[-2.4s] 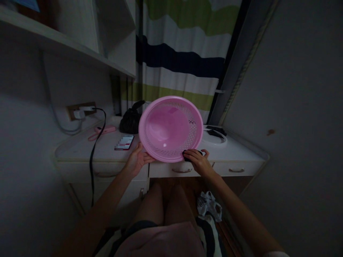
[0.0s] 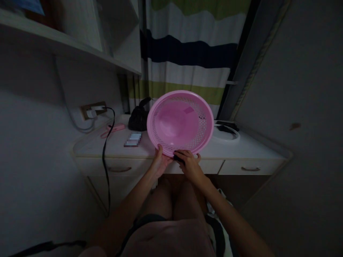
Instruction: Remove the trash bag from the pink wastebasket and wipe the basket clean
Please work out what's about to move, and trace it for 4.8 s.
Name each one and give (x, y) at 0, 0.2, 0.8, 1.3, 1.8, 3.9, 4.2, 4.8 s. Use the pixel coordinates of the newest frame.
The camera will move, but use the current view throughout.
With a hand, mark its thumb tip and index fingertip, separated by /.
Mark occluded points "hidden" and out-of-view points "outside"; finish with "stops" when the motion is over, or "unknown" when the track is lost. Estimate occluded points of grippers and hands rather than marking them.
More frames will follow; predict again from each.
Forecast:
black wiping cloth: (178, 158) (175, 157) (170, 155) (168, 156) (189, 157) (151, 144) (154, 149) (151, 146)
left hand: (160, 144)/(169, 141) (161, 144)/(169, 141) (155, 144)/(168, 141) (157, 146)/(169, 144) (152, 144)/(165, 142) (158, 150)/(163, 143) (150, 152)/(159, 145) (153, 153)/(162, 147)
right hand: (179, 159)/(173, 153) (178, 159)/(170, 153) (174, 160)/(166, 151) (171, 160)/(163, 151) (193, 162)/(183, 155) (152, 150)/(148, 142) (153, 155)/(150, 149) (152, 152)/(147, 146)

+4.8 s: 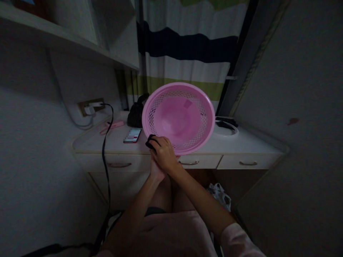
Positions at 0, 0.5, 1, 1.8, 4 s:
pink plastic wastebasket: (178, 119) (175, 118) (168, 117) (167, 119) hidden
black wiping cloth: (151, 142) (166, 153) (165, 152) (195, 140) (166, 156)
left hand: (153, 148)/(161, 142) (149, 148)/(160, 145) (154, 149)/(163, 147) (163, 149)/(164, 145) unknown
right hand: (151, 148)/(147, 142) (167, 159)/(162, 154) (164, 160)/(161, 154) (200, 145)/(190, 144) (169, 161)/(164, 150)

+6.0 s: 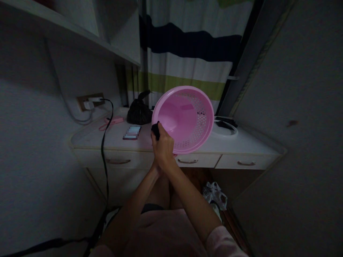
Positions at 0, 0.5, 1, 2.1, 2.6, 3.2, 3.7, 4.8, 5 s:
pink plastic wastebasket: hidden (187, 124) (183, 122) (179, 115) (178, 118) (179, 111) (182, 114) (177, 119) (178, 120)
black wiping cloth: (155, 131) (164, 113) (155, 136) (159, 142) (172, 151) (167, 146) (156, 138) (193, 148) (184, 151)
right hand: (154, 132)/(158, 122) (161, 111)/(165, 110) (153, 138)/(156, 131) (159, 143)/(154, 135) (175, 155)/(167, 148) (170, 150)/(164, 143) (156, 143)/(152, 133) (195, 151)/(186, 146) (187, 157)/(179, 148)

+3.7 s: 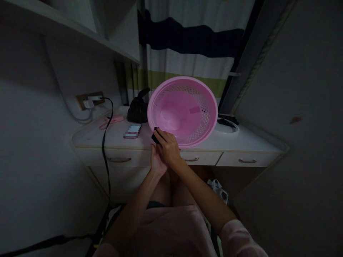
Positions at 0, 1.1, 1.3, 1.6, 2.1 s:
black wiping cloth: (156, 136) (195, 146) (186, 149) (172, 150) (187, 150)
left hand: (153, 143)/(161, 137) (159, 143)/(159, 139) stops
right hand: (157, 142)/(153, 131) (196, 149)/(188, 144) (188, 155)/(180, 146) (176, 156)/(168, 146) (191, 154)/(182, 146)

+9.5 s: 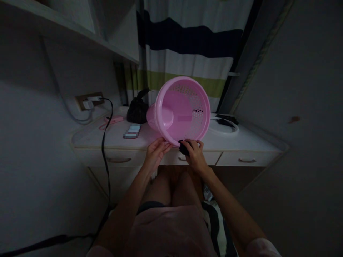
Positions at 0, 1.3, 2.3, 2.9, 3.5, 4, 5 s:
pink plastic wastebasket: (180, 112) (182, 117) (172, 111) (176, 110) (171, 114) (174, 115) (174, 115)
black wiping cloth: (184, 148) (173, 153) (166, 153) (166, 149) (185, 150) (168, 154) (184, 153)
left hand: (166, 143)/(165, 140) (166, 144)/(165, 141) (159, 143)/(164, 142) (157, 144)/(165, 140) (159, 143)/(156, 140) (161, 145)/(159, 143) (161, 143)/(158, 140)
right hand: (188, 153)/(180, 142) (178, 156)/(168, 148) (168, 154)/(161, 144) (168, 150)/(160, 142) (188, 153)/(178, 146) (175, 159)/(165, 151) (187, 156)/(178, 150)

